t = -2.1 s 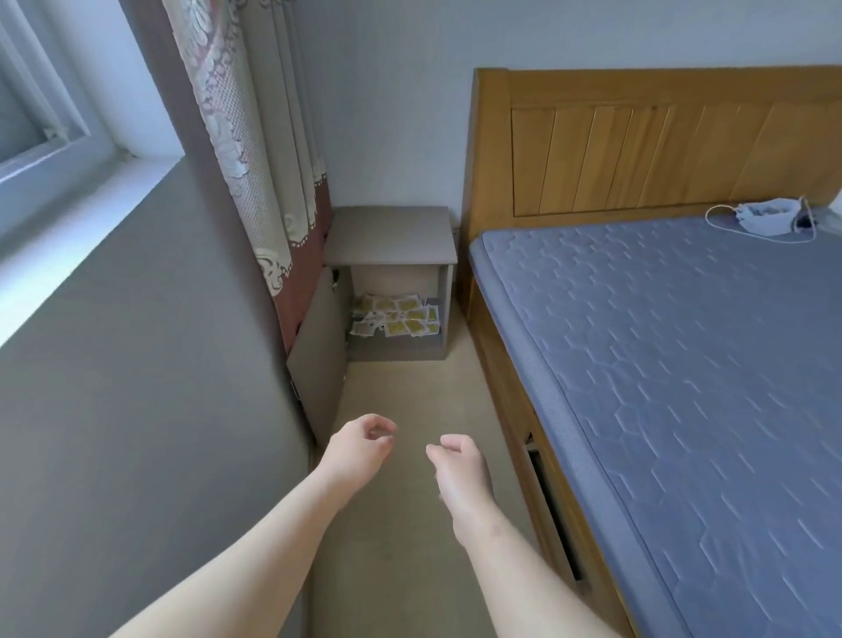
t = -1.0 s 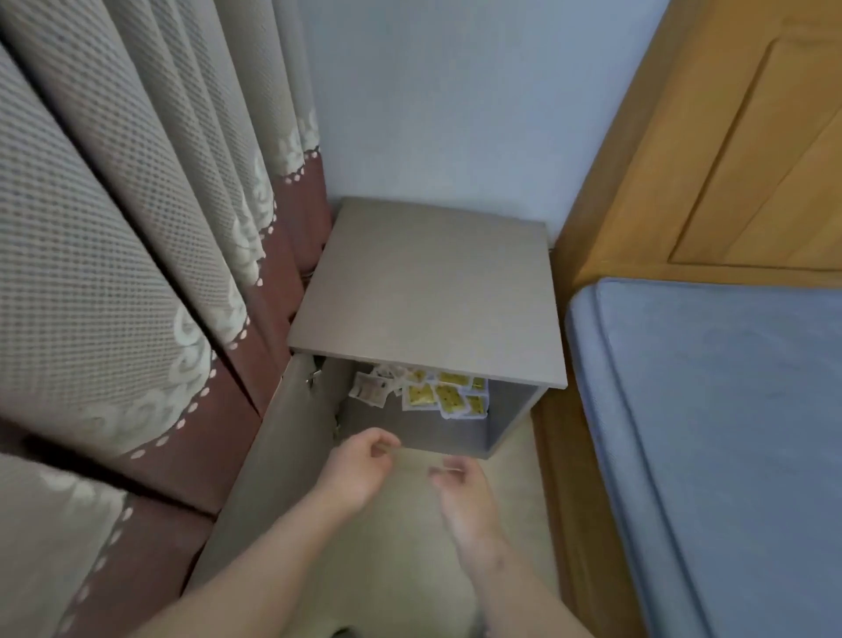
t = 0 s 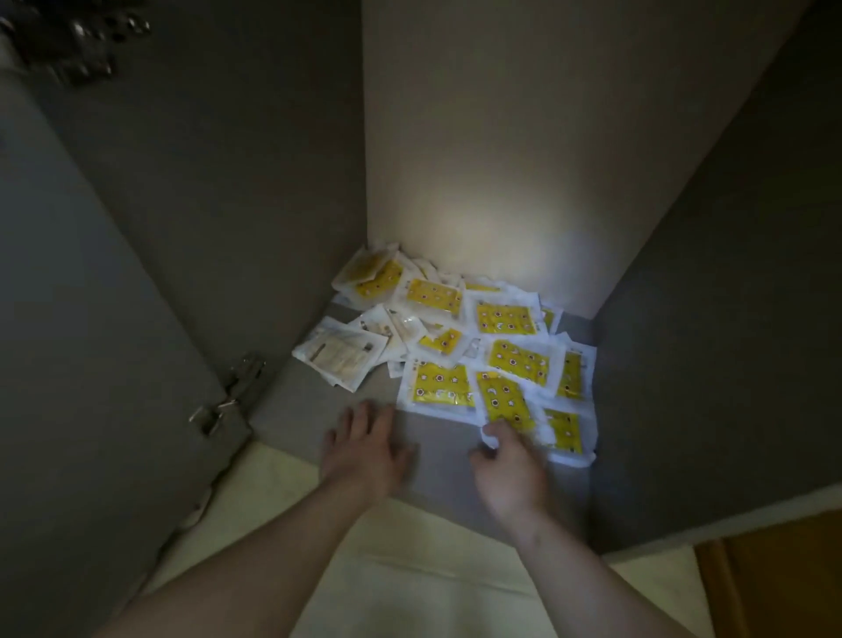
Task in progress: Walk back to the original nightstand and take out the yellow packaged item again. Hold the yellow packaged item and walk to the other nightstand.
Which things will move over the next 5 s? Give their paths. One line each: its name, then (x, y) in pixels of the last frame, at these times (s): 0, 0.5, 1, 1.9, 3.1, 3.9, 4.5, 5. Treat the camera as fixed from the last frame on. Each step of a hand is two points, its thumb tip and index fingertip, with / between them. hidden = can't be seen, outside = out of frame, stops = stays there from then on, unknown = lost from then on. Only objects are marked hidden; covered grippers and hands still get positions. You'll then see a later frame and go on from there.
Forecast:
bunch of yellow and white packets: (505, 401) (494, 405) (481, 406) (440, 481) (359, 413) hidden hidden hidden
left hand: (410, 439)/(391, 395) (408, 459)/(394, 404) (379, 380)/(353, 333) (348, 424)/(355, 413) (339, 417)/(350, 389) unknown
right hand: (474, 445)/(479, 426) (462, 431)/(496, 386) (448, 437)/(480, 389) (457, 600)/(442, 495) (408, 419)/(407, 415) unknown

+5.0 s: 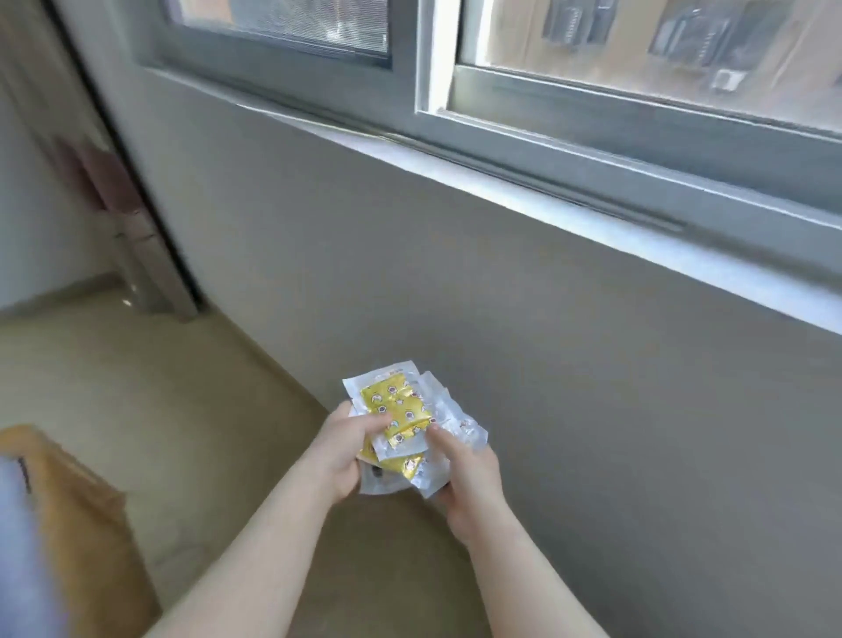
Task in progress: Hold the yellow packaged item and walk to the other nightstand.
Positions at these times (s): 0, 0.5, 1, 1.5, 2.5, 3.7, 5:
bunch of yellow and white packets: (405, 426) (217, 317) (77, 280) outside outside outside hidden
left hand: (388, 420)/(389, 403) (204, 316)/(196, 306) (62, 281)/(54, 273) outside outside outside unknown
right hand: (418, 431)/(422, 415) (225, 306)/(229, 302) (91, 269)/(88, 266) outside outside outside unknown

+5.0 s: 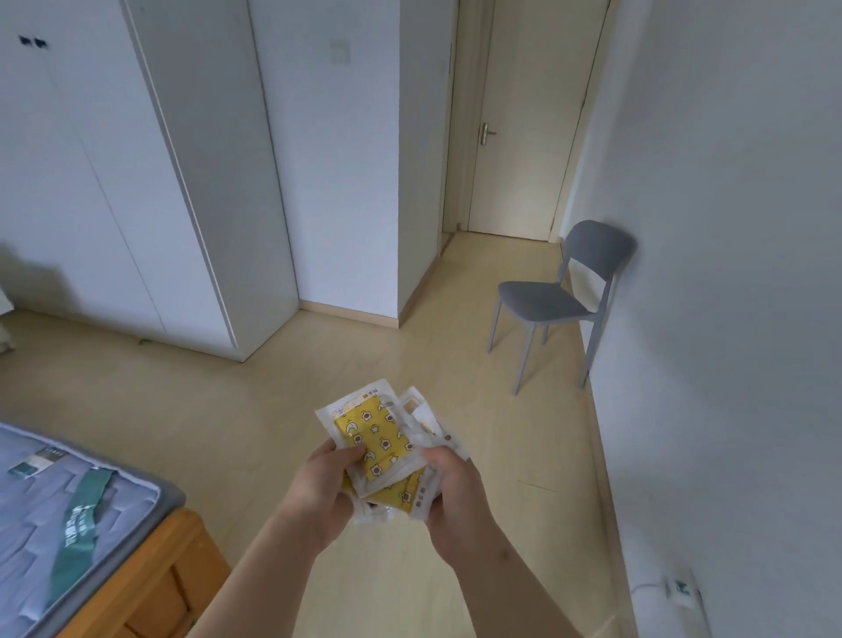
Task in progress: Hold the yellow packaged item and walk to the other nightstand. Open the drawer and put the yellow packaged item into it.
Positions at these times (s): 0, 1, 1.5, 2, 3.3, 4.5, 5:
bunch of yellow and white packets: (384, 449) (339, 250) (302, 223) (203, 208) outside outside outside
left hand: (364, 448)/(378, 433) (329, 249)/(333, 245) (295, 220)/(295, 220) (201, 209)/(194, 206) outside outside outside
right hand: (417, 453)/(407, 429) (357, 247)/(352, 242) (313, 218)/(307, 214) (212, 199)/(207, 202) outside outside outside

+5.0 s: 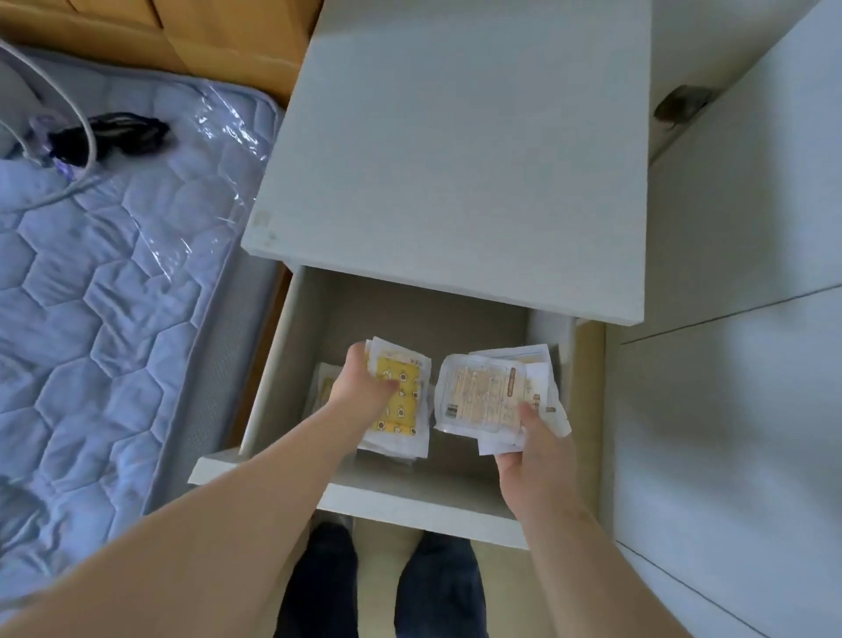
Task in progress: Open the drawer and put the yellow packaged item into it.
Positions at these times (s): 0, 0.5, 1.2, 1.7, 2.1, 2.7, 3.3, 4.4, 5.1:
bunch of yellow and white packets: (441, 399) (453, 407) (442, 408) (443, 394) (442, 415) (431, 424) (397, 418) (398, 418) (251, 522)
left hand: (394, 376)/(369, 341) (427, 407)/(415, 363) (419, 431)/(428, 370) (439, 366)/(468, 374) (443, 390)/(442, 380) (427, 423)/(421, 364) (393, 424)/(400, 369) (384, 429)/(390, 365) (111, 464)/(106, 409)
right hand: (518, 408)/(521, 397) (500, 392)/(510, 379) (494, 391)/(504, 379) (443, 398)/(448, 395) (449, 415)/(476, 384) (460, 435)/(485, 380) (406, 429)/(428, 387) (416, 438)/(433, 382) (188, 490)/(216, 421)

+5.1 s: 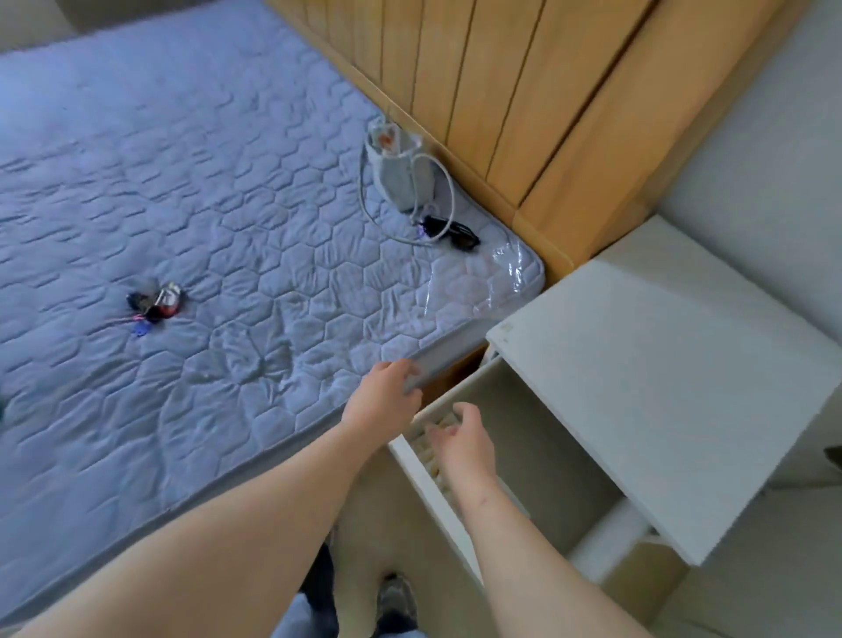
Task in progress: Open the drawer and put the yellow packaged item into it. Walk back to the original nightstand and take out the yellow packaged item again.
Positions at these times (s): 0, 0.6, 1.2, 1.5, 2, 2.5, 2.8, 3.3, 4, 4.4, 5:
left hand: (412, 385)/(415, 362) outside unknown
right hand: (428, 418)/(445, 401) outside unknown

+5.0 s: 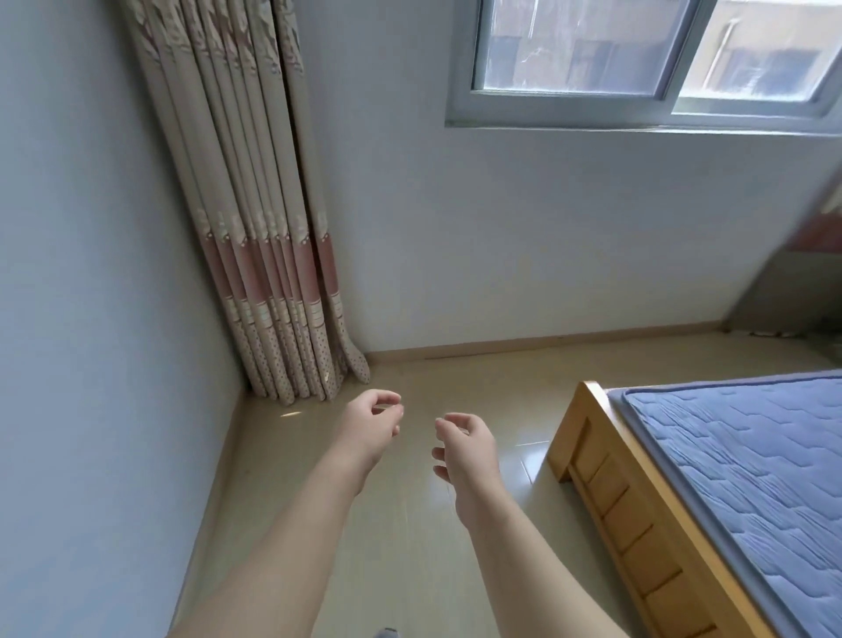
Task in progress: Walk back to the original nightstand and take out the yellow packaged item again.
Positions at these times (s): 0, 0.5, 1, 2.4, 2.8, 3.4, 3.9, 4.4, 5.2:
left hand: (399, 401)/(406, 397) (497, 284)/(503, 281) (558, 235)/(563, 232) (759, 213)/(765, 212) (821, 212)/(825, 211) outside outside outside (836, 340)/(834, 341)
right hand: (439, 415)/(441, 411) (522, 293)/(521, 294) (576, 241)/(575, 241) (770, 221)/(768, 223) (831, 215)/(830, 217) outside outside outside outside

